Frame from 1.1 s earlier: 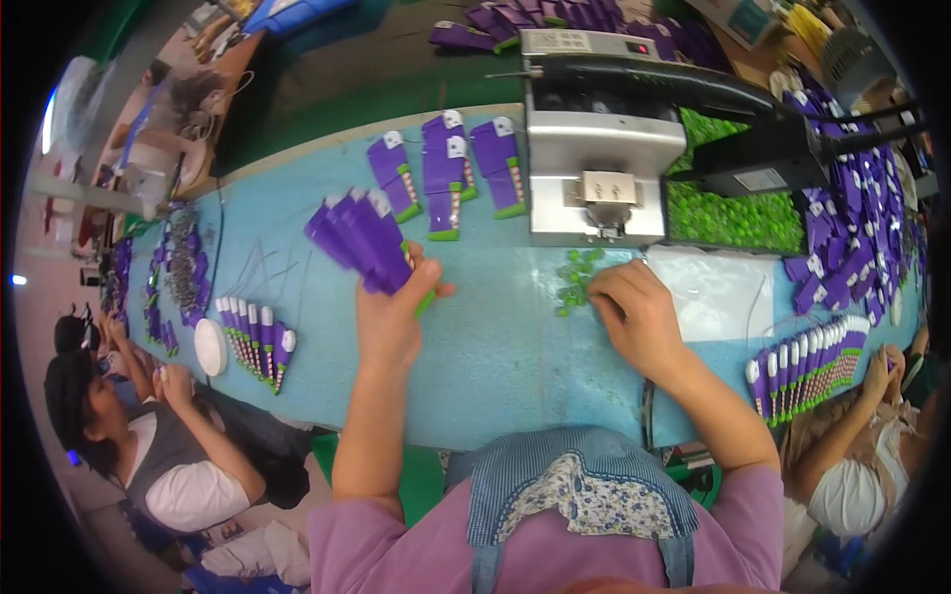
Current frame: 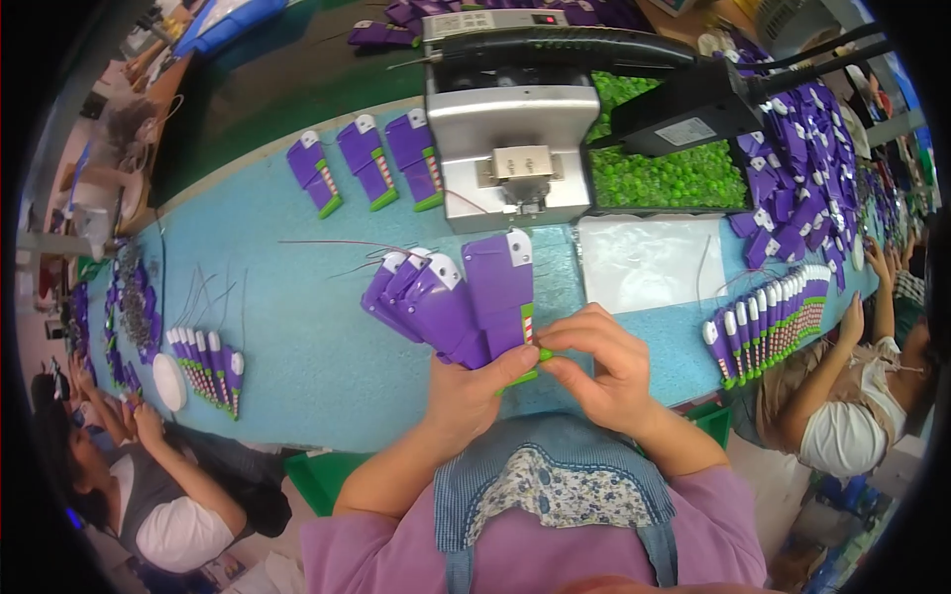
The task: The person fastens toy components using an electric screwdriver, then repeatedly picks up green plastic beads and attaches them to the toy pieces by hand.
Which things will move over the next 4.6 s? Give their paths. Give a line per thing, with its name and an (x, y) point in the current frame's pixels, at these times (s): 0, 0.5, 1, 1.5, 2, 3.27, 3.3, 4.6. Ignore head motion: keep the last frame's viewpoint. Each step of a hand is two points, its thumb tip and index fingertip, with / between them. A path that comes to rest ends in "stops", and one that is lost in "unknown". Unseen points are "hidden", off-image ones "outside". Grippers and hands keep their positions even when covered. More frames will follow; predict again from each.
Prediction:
bunch of purple toy wings: (428, 304) (428, 303) (441, 346) (437, 356) (440, 361) (273, 169) (266, 175) (427, 301)
purple toy wing with green tip: (502, 294) (527, 295) (513, 290) (511, 294) (513, 299) hidden hidden hidden
purple toy wing with green tip: (314, 171) (314, 171) (314, 171) (314, 171) (314, 171) (314, 166) (317, 163) (535, 279)
small green plastic bead: (545, 353) (639, 264) (598, 335) (578, 344) (571, 347) hidden hidden hidden
small green plastic bead: hidden hidden hidden hidden hidden (563, 288) (566, 289) (641, 269)
left hand: (528, 351)/(512, 313) (506, 346)/(503, 309) (540, 345)/(531, 324) (543, 339)/(537, 321) (544, 346)/(539, 326) (330, 193)/(306, 198) (329, 194)/(310, 196) (510, 343)/(499, 305)
right hand: (546, 361)/(553, 338) (642, 274)/(649, 261) (595, 345)/(594, 325) (575, 356)/(582, 336) (567, 359)/(574, 341) (561, 300)/(557, 284) (564, 302)/(560, 284) (644, 277)/(651, 266)

